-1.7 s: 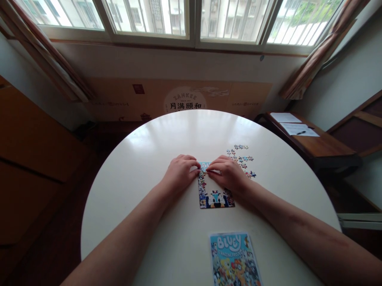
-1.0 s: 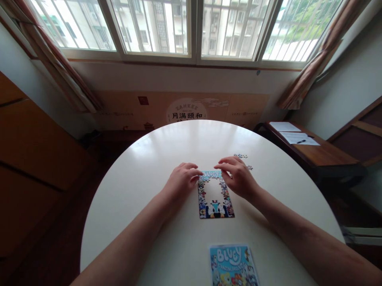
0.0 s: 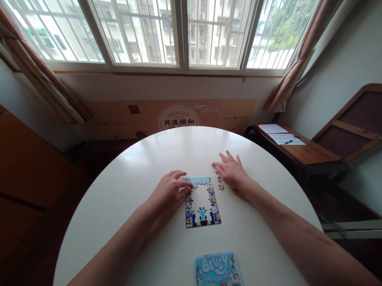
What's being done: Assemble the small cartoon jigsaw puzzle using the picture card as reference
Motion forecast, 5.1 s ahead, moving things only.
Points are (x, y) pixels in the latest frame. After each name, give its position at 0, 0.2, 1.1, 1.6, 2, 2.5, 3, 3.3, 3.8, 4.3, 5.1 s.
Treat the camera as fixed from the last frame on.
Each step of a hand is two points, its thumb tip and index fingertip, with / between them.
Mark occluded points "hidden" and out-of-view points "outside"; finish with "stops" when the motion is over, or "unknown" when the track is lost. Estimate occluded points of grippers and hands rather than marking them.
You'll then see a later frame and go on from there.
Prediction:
small colorful jigsaw piece: (231, 172) (231, 172) (231, 172) (231, 171) (231, 170) (231, 169) (226, 158) (204, 178) (201, 184) (200, 189) (197, 184)
left hand: (188, 188)/(193, 187) (188, 188)/(193, 188) (189, 188)/(195, 187) (189, 188)/(194, 187) (189, 187)/(195, 184) (189, 185)/(193, 181) (189, 183)/(193, 178) (194, 184)/(195, 181) (196, 186)/(197, 184) (198, 190)/(202, 184) (194, 186)/(196, 183)
right hand: (216, 168)/(212, 165) (220, 160)/(215, 156) (234, 171)/(229, 168) (233, 172)/(229, 171) (233, 171)/(229, 170) (231, 170)/(229, 171) (225, 158)/(223, 161) (207, 175)/(204, 177) (206, 189)/(203, 184) (203, 194)/(201, 183) (205, 184)/(205, 183)

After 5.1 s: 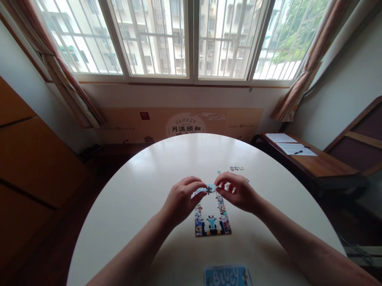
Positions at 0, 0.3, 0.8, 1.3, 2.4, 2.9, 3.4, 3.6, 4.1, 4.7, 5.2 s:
small colorful jigsaw piece: (209, 190) (209, 192) (208, 196) (206, 197) (213, 194) stops
small light blue jigsaw piece: (219, 172) (219, 172) (219, 172) (219, 172) (219, 172) (220, 171) (217, 171) (220, 183) (218, 197) (215, 194) (208, 190)
left hand: (206, 191)/(207, 189) (207, 193)/(208, 190) (198, 192)/(204, 191) (198, 194)/(205, 195) (205, 200)/(209, 196) (198, 186)/(202, 179) (196, 183)/(200, 178) (203, 189)/(206, 185) (218, 201)/(216, 197) (212, 194)/(212, 195) (208, 191)/(209, 192)
right hand: (216, 191)/(216, 189) (213, 195)/(209, 196) (212, 194)/(209, 196) (211, 196)/(208, 199) (230, 175)/(224, 171) (222, 173)/(220, 171) (217, 172)/(217, 172) (219, 181)/(221, 181) (219, 200)/(222, 195) (218, 199)/(220, 195) (223, 193)/(218, 188)

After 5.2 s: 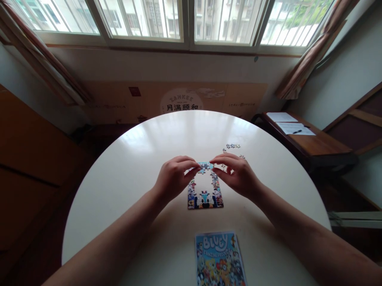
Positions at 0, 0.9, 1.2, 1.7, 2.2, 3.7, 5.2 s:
small light blue jigsaw piece: (199, 167) (206, 172) stops
left hand: (199, 168)/(200, 168) (205, 176)/(202, 174) (208, 178)/(208, 168) (207, 176)/(207, 170) (204, 173)/(204, 168) (198, 173)/(202, 170) (201, 176)/(206, 172)
right hand: (215, 169)/(209, 164) (211, 174)/(208, 167) (207, 176)/(206, 166) (207, 174)/(205, 159) (212, 170)/(210, 167) (214, 171)/(208, 171) (219, 171)/(209, 172)

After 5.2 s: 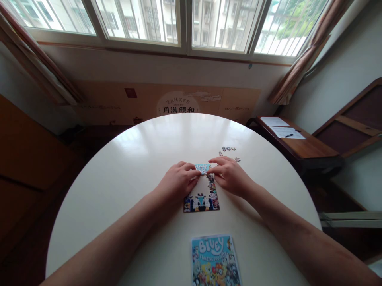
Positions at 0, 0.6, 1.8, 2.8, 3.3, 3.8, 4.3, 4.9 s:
left hand: (197, 179)/(202, 175) (198, 176)/(201, 174) (198, 177)/(200, 174) (204, 187)/(204, 170) (172, 152)/(182, 154) (170, 156)/(171, 172) (167, 154)/(173, 166) (163, 159)/(171, 161)
right hand: (215, 173)/(205, 175) (215, 173)/(205, 175) (253, 146)/(245, 141) (247, 149)/(243, 143) (243, 147)/(240, 142) (244, 145)/(242, 137) (251, 145)/(247, 135) (254, 147)/(249, 136)

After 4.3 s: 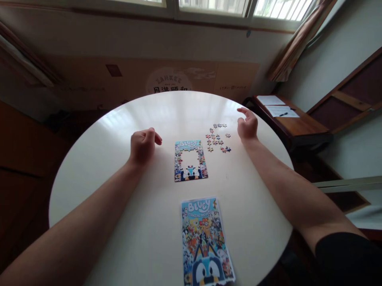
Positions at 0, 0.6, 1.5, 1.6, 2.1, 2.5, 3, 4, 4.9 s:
small pale multicolored jigsaw piece: (224, 125) (224, 125) (224, 125) (224, 125) (224, 125) (224, 125) (224, 125) (223, 125) (235, 132)
left hand: (153, 130)/(160, 142) (149, 135)/(158, 137) (151, 141)/(154, 139) (152, 141)/(156, 139) stops
right hand: (240, 121)/(237, 110) (243, 123)/(239, 112) (237, 120)/(229, 116) (234, 122)/(225, 115) (229, 125)/(222, 120) (223, 125)/(215, 125) (213, 142)/(207, 144) (227, 125)/(222, 124) (234, 133)/(235, 131)

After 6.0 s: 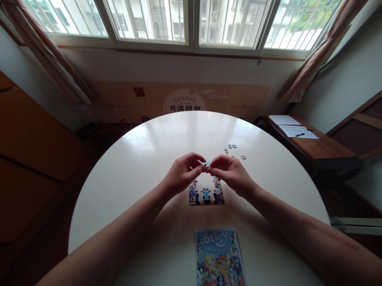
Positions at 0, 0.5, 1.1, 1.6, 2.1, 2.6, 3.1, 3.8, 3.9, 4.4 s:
small pale multicolored jigsaw piece: (206, 165) (204, 165) (202, 172) (197, 174) (197, 172) (200, 173) stops
left hand: (206, 168)/(206, 165) (206, 168)/(204, 165) (194, 162)/(195, 161) (193, 170)/(196, 172) (192, 170)/(196, 171) (191, 168)/(197, 170) (186, 169)/(197, 173) (188, 172)/(200, 173) stops
right hand: (206, 171)/(210, 169) (208, 172)/(203, 172) (205, 172)/(202, 173) (201, 175)/(198, 176) (200, 175)/(197, 175) (232, 150)/(224, 146) (260, 135)/(253, 132) (240, 154)/(231, 153) (239, 155)/(231, 155) (241, 154)/(235, 154)

